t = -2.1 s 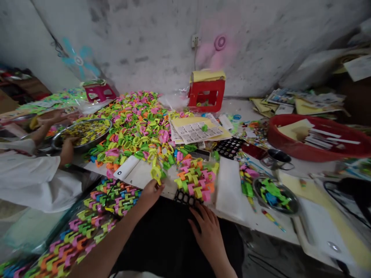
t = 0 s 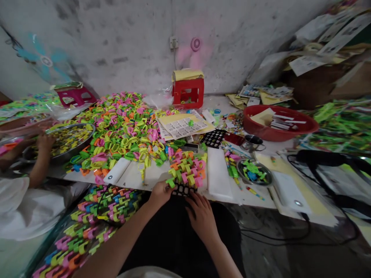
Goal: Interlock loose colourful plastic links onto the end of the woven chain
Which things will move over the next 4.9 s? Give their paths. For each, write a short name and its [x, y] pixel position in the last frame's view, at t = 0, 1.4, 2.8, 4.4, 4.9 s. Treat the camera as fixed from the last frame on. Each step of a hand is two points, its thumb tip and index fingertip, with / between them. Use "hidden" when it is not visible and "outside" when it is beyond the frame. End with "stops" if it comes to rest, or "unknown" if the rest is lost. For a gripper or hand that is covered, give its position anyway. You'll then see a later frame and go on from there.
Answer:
yellow plastic link: [143, 175] [193, 213] hidden [179, 184] [179, 184]
pink plastic link: hidden hidden hidden [157, 137] [155, 153]
left hand: [176, 187]/[174, 188] [172, 221]/[169, 219] [179, 188]/[178, 181] [164, 147]/[157, 133] [156, 158]/[155, 149]
right hand: [190, 207]/[186, 197] [177, 213]/[173, 213] [180, 191]/[177, 192] unknown

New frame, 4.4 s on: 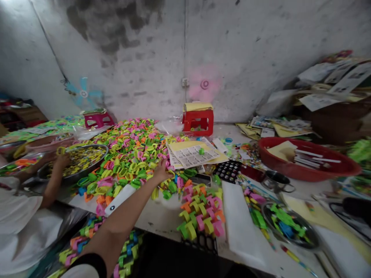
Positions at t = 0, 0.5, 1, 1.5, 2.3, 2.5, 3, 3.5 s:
pink plastic link: [166, 164] [163, 183] [151, 184] outside [208, 252] [205, 244] [199, 241] [194, 239]
left hand: [173, 176]/[167, 159] [163, 189]/[163, 178] [154, 184]/[150, 179] outside [190, 237]/[197, 229] [202, 260]/[197, 228] [196, 239]/[195, 230] [195, 242]/[197, 231]

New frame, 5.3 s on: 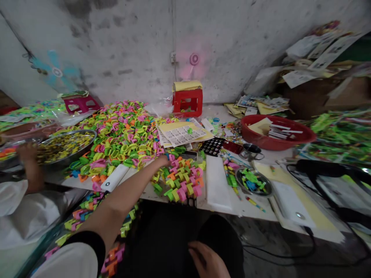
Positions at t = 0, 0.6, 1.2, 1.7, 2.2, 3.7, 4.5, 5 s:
blue plastic link: [171, 158] [202, 237] [202, 209] [189, 200] [184, 198] [187, 197] stops
left hand: [175, 159]/[172, 157] [177, 236]/[172, 233] [184, 203]/[188, 191] [190, 203]/[186, 192] [184, 200]/[186, 190] [156, 191]/[141, 169] [161, 189]/[143, 170] [157, 184]/[141, 168]
right hand: [192, 249]/[187, 247] [174, 237]/[172, 229] [187, 203]/[188, 202] [186, 205]/[186, 205] [186, 203]/[182, 200] [203, 216]/[201, 216] [151, 236]/[148, 236] unknown

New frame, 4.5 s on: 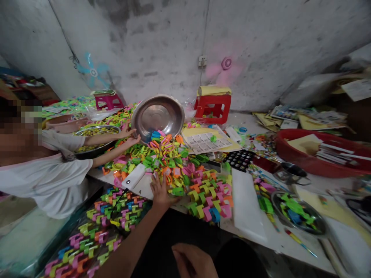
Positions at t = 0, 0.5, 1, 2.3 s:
blue plastic link: hidden hidden [157, 143] [166, 159]
left hand: [179, 196]/[163, 173] [175, 190]/[161, 171] [161, 149]/[157, 141] [167, 163]/[169, 157]

